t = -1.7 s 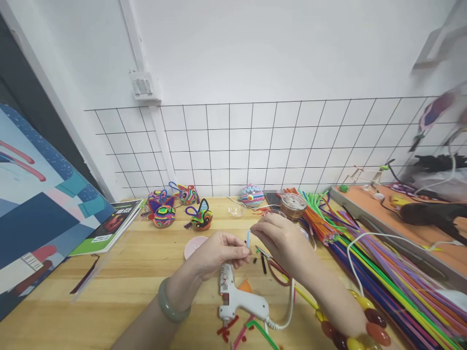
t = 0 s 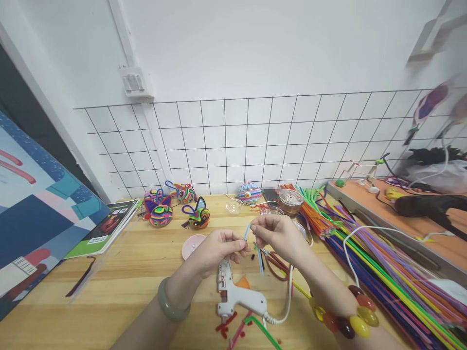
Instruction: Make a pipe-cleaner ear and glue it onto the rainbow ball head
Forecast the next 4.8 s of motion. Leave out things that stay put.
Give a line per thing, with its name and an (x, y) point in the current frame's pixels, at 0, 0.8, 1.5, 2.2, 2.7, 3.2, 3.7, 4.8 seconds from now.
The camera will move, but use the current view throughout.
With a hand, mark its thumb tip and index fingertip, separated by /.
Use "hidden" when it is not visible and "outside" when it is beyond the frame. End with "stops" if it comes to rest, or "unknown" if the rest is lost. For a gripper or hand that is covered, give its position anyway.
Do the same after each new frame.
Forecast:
light blue pipe cleaner: (250, 227) (256, 238) (249, 243) (243, 234) (240, 220) (237, 224) (240, 228) (238, 246)
left hand: (250, 244)/(248, 249) (251, 241)/(249, 246) (245, 231)/(247, 243) (241, 232)/(239, 238) (228, 221)/(223, 228) (233, 223)/(230, 230) (239, 227)/(237, 233) (243, 234)/(242, 245)
right hand: (250, 227)/(252, 230) (253, 226)/(254, 228) (253, 236)/(250, 242) (257, 233)/(251, 238) (272, 218)/(273, 226) (255, 223)/(247, 222) (256, 225)/(249, 226) (249, 235)/(245, 236)

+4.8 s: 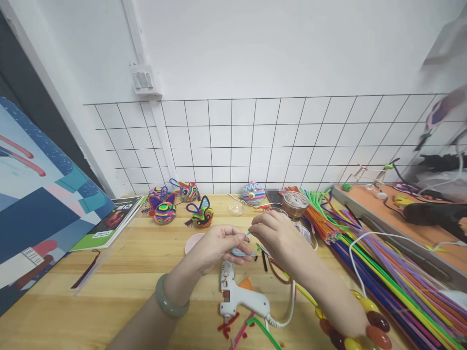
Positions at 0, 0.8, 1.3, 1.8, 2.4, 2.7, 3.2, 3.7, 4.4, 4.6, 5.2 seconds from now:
light blue pipe cleaner: (243, 246) (243, 247) (244, 246) (246, 232) (243, 224) (243, 224) (248, 224) (246, 227) (243, 221) stops
left hand: (249, 234)/(248, 245) (251, 234)/(247, 243) (251, 237)/(250, 245) (250, 235)/(245, 227) (246, 229)/(248, 233) (249, 232)/(249, 234) (241, 222)/(245, 227) (253, 236)/(247, 237) (247, 232)/(241, 235) (247, 232)/(242, 234) (243, 231)/(240, 234)
right hand: (254, 236)/(251, 236) (253, 233)/(252, 237) (256, 236)/(252, 243) (252, 229)/(254, 233) (252, 226)/(255, 228) (251, 226)/(253, 227) (251, 224)/(254, 226) (251, 226)/(254, 225) (251, 227)/(251, 220) (251, 228)/(250, 221) (252, 229)/(247, 216)

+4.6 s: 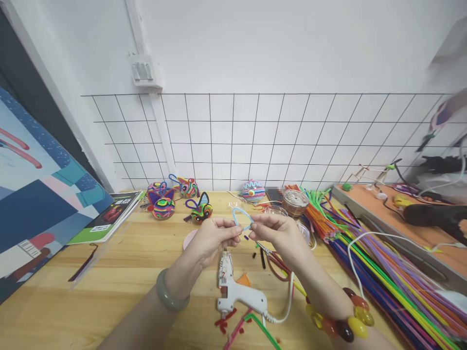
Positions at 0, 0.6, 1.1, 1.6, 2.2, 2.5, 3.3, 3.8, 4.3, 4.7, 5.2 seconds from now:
light blue pipe cleaner: (242, 218) (240, 216) (240, 219) (241, 219) (241, 218) (240, 220) (257, 246) (258, 247) (256, 239) (253, 235) (251, 231)
left hand: (246, 229)/(241, 231) (242, 228)/(239, 231) (242, 229)/(237, 230) (243, 230)/(238, 231) (243, 231)/(239, 233) (244, 232)/(241, 234) (258, 250)/(251, 251) (255, 245)/(250, 246) (252, 242)/(249, 234) (256, 234)/(253, 231) (251, 228)/(251, 231)
right hand: (251, 225)/(249, 218) (252, 226)/(247, 213) (250, 232)/(246, 227) (252, 233)/(247, 232) (254, 231)/(246, 226) (254, 232)/(246, 229) (255, 227)/(255, 239) (253, 234)/(253, 238) (257, 228)/(256, 233) (256, 225)/(255, 229) (255, 223)/(256, 226)

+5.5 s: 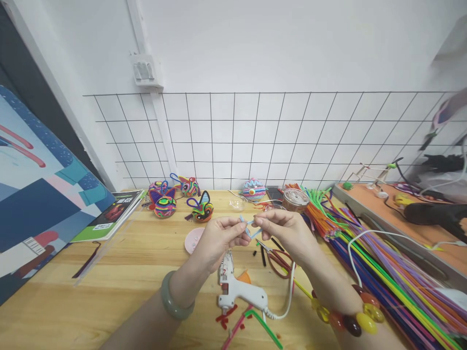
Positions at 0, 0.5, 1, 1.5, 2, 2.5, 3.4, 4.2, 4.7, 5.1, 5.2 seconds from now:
right hand: (255, 220)/(255, 222) (264, 208)/(253, 213) (258, 214)/(256, 219) (257, 215)/(256, 218) (263, 209)/(260, 220) (257, 217)/(256, 214) (263, 216)/(258, 210) (254, 222)/(252, 223) (255, 222)/(253, 228) stops

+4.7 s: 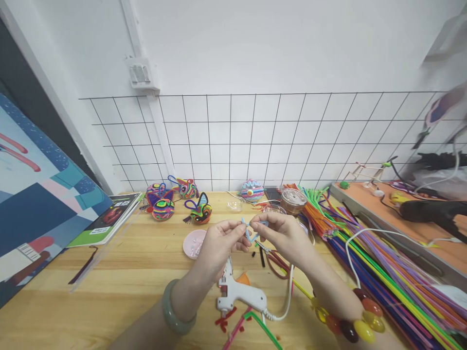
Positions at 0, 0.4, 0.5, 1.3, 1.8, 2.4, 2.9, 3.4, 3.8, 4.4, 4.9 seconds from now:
light blue pipe cleaner: (251, 231) (251, 230) (250, 230) (249, 230) (249, 229) (221, 205) (239, 242) (243, 237) (247, 235) stops
left hand: (251, 226)/(250, 231) (250, 225)/(250, 230) (249, 225)/(249, 228) (247, 223)/(249, 230) (244, 222)/(243, 230) (215, 202)/(215, 207) (240, 232)/(241, 241) (244, 226)/(248, 231) (249, 232)/(249, 231) (248, 228)/(248, 232) (243, 224)/(243, 230)
right hand: (252, 223)/(250, 229) (252, 224)/(251, 229) (252, 223)/(251, 228) (252, 224)/(252, 229) (257, 214)/(249, 220) (243, 231)/(241, 225) (243, 233)/(236, 230) (247, 229)/(243, 227) (250, 227)/(246, 222) (250, 227)/(245, 220) (251, 223)/(246, 214)

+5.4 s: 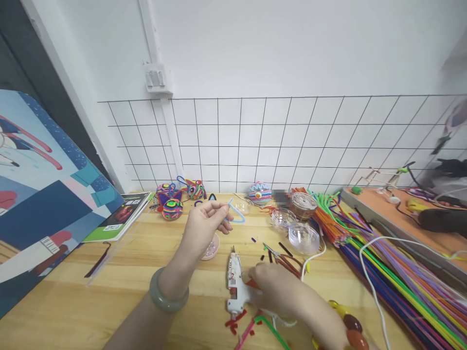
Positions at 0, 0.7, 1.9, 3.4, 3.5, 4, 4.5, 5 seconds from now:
light blue pipe cleaner: (235, 212) (237, 215) (252, 225) (253, 226) (253, 226) (253, 226) (252, 227) (249, 229)
white hot glue gun: (240, 290) (274, 253) (288, 256) (289, 256) (288, 257) (289, 256) (288, 257) (304, 243)
left hand: (231, 207)/(230, 210) (235, 210)/(233, 213) (250, 221)/(244, 221) (250, 222)/(246, 225) (250, 222)/(245, 225) (250, 222)/(245, 224) stops
right hand: (259, 294)/(253, 292) (271, 264)/(268, 261) (282, 274)/(273, 266) (284, 273)/(278, 271) (283, 274)/(277, 269) (283, 273)/(280, 274) (284, 272)/(280, 273) (290, 259)/(285, 252)

